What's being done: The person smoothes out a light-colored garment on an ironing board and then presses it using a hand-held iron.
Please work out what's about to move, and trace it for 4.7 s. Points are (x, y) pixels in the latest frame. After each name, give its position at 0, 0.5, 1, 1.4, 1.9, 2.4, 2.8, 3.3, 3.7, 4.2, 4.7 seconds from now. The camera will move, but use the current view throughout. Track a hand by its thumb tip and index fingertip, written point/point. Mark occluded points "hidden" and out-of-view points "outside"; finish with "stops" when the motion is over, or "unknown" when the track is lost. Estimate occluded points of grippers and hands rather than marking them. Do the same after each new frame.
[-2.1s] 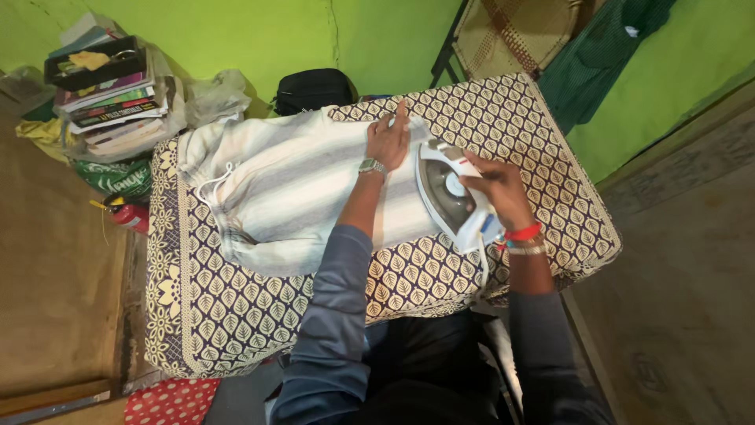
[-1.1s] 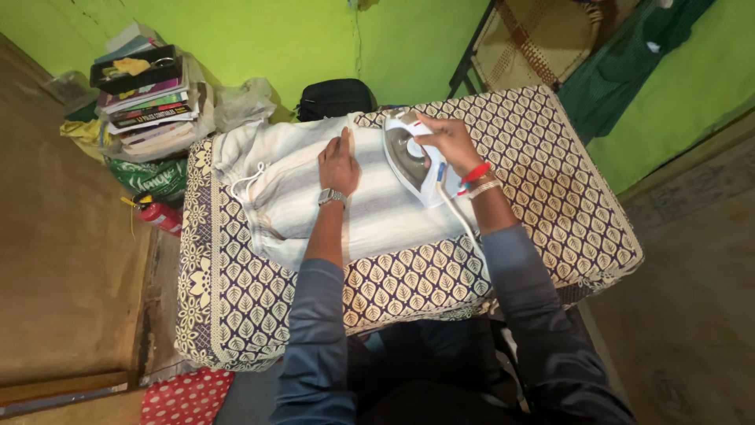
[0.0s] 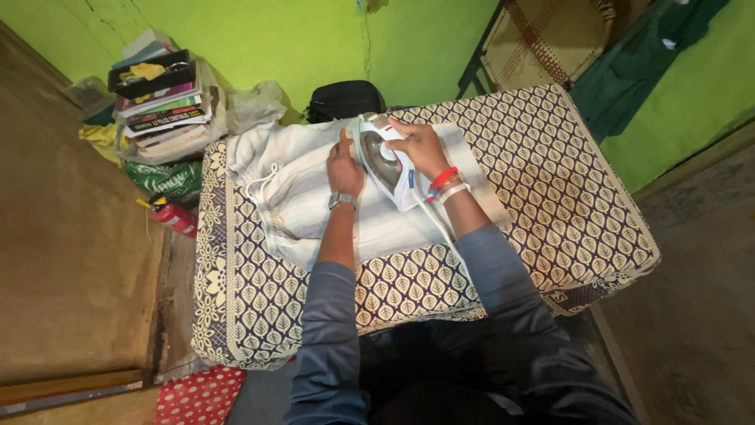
white and grey steam iron: (390, 161) (396, 158) (384, 159) (398, 173) (399, 174) (395, 176) (393, 165) (376, 161) (393, 167) (403, 170) (434, 172)
left hand: (350, 161)/(343, 128) (350, 162)/(340, 129) (345, 159)/(334, 128) (346, 161)/(335, 130) (344, 161)/(333, 129) (345, 162)/(330, 129) (344, 162)/(331, 129) (342, 161)/(328, 129) (343, 163)/(329, 130) (367, 163)/(369, 141) (383, 157)/(374, 138)
right hand: (387, 146)/(385, 119) (391, 143)/(392, 116) (383, 144)/(379, 118) (396, 159)/(395, 134) (401, 160)/(395, 135) (394, 161)/(391, 136) (393, 150)/(393, 124) (376, 144)/(372, 119) (388, 149)/(390, 123) (403, 155)/(404, 131) (432, 154)/(432, 132)

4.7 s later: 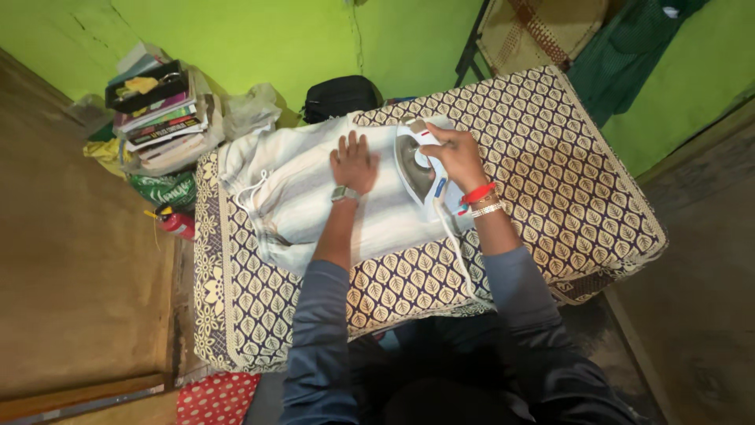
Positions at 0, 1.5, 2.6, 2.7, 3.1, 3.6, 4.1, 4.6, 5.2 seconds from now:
white and grey steam iron: (422, 166) (473, 164) (459, 167) (453, 166) (393, 152) (380, 159) (382, 159) (391, 162) (420, 151)
left hand: (375, 153)/(365, 134) (403, 151)/(383, 129) (377, 153)/(369, 131) (366, 152)/(365, 130) (349, 153)/(347, 124) (343, 153)/(336, 122) (342, 153)/(333, 124) (351, 151)/(344, 116) (384, 153)/(370, 131)
right hand: (419, 149)/(419, 126) (475, 147)/(476, 125) (469, 148)/(458, 124) (462, 153)/(450, 129) (391, 133)/(389, 110) (379, 140)/(376, 116) (379, 137)/(381, 113) (387, 141)/(392, 118) (417, 126)/(422, 109)

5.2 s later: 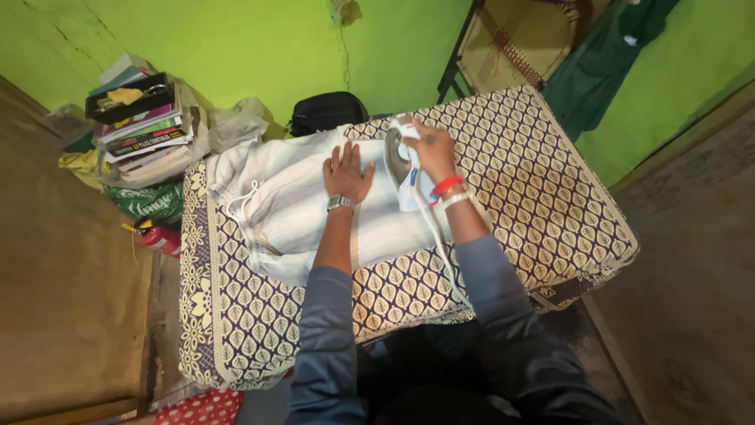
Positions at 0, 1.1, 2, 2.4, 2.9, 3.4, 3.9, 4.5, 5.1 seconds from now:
white and grey steam iron: (406, 162) (449, 166) (475, 202) (479, 218) (494, 229) (428, 220) (411, 233) (355, 236) (364, 237)
left hand: (370, 164)/(355, 144) (408, 185)/(388, 157) (417, 240)/(392, 207) (414, 242)/(389, 210) (371, 273)/(339, 244) (355, 280)/(336, 259) (341, 278)/(335, 266) (276, 273)/(240, 245) (266, 273)/(249, 243)
right hand: (403, 138)/(407, 122) (452, 144)/(451, 124) (490, 184)/(481, 163) (496, 206)/(484, 180) (516, 217)/(501, 190) (439, 206)/(425, 182) (427, 219)/(400, 202) (360, 220)/(337, 204) (371, 220)/(347, 205)

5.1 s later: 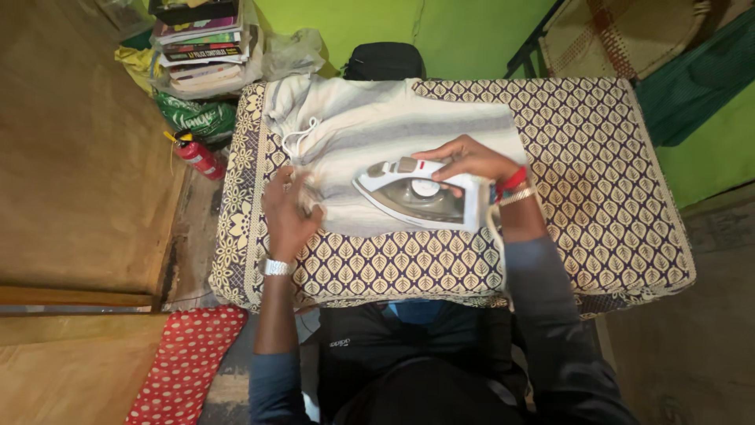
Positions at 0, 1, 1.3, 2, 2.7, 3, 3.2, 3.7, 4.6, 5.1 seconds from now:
white and grey steam iron: (421, 195) (419, 193) (402, 193) (416, 200) (391, 218) (362, 205) (371, 206) (375, 205) (393, 217) (395, 216)
left hand: (316, 207)/(308, 173) (359, 232)/(356, 231) (359, 232)/(357, 231) (361, 232)/(354, 231) (315, 205)/(308, 197) (310, 201)/(311, 197) (310, 196)/(308, 195) (317, 186)/(310, 163) (325, 187)/(319, 177) (314, 174)/(303, 168)
right hand: (433, 179)/(411, 158) (429, 179)/(406, 159) (412, 181)/(395, 155) (434, 186)/(414, 161) (400, 205)/(382, 178) (367, 189)/(358, 159) (377, 190)/(363, 163) (386, 191)/(373, 165) (407, 208)/(390, 182) (408, 198)/(387, 174)

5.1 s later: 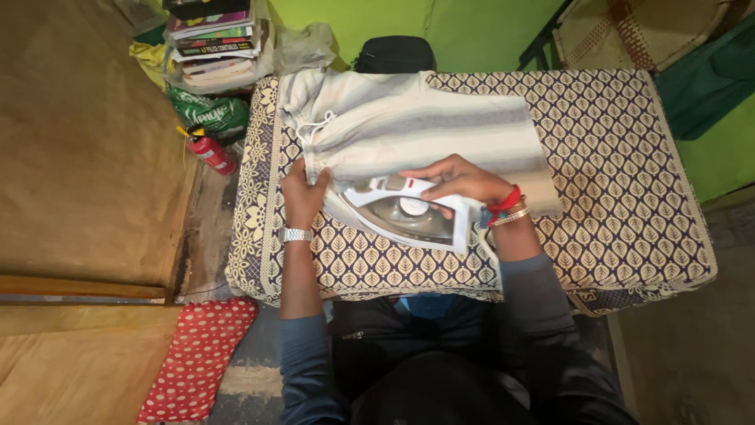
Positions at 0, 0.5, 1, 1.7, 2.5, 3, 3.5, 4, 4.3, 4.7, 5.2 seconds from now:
white and grey steam iron: (409, 213) (401, 206) (404, 208) (403, 212) (401, 226) (376, 209) (371, 204) (364, 205) (371, 222) (379, 226) (397, 191)
left hand: (327, 170)/(316, 165) (314, 162)/(310, 180) (313, 160)/(310, 176) (316, 161)/(313, 177) (313, 162)/(310, 177) (318, 170)/(309, 173) (310, 160)/(306, 170) (307, 160)/(307, 172) (309, 161)/(308, 172) (308, 160)/(306, 171) (320, 171)/(310, 170)
right hand: (424, 195)/(402, 171) (415, 193)/(392, 168) (424, 195)/(400, 171) (424, 201)/(398, 180) (417, 220)/(397, 191) (386, 199)/(372, 171) (379, 196)/(364, 169) (366, 193)/(359, 162) (374, 220)/(364, 185) (381, 223)/(371, 187) (401, 177)/(395, 148)

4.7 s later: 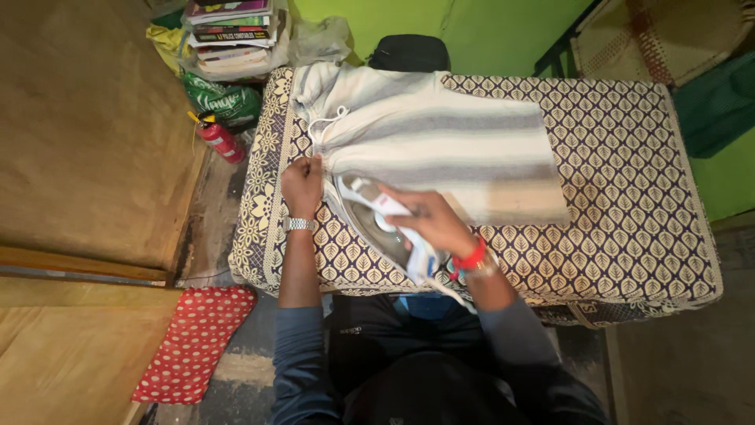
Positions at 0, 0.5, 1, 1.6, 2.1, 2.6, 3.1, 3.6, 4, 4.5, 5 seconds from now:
white and grey steam iron: (386, 226) (406, 191) (446, 181) (509, 180) (555, 182) (557, 176) (523, 172) (481, 160) (429, 136) (403, 147) (376, 151)
left hand: (318, 155)/(314, 166) (329, 167)/(319, 165) (392, 175)/(402, 153) (402, 179)/(382, 149) (469, 182)/(464, 161) (504, 144)/(497, 117) (441, 143)/(426, 110) (412, 164)/(391, 130) (365, 147)/(347, 127) (330, 143)/(306, 136) (323, 126)/(301, 124)
right hand: (389, 222)/(380, 186) (411, 177)/(407, 148) (451, 162)/(452, 134) (519, 169)/(521, 143) (572, 168)/(576, 146) (571, 159)/(577, 135) (540, 155)/(537, 130) (494, 142)/(481, 118) (433, 120)/(427, 96) (411, 132)/(400, 107) (384, 136)/(372, 112)

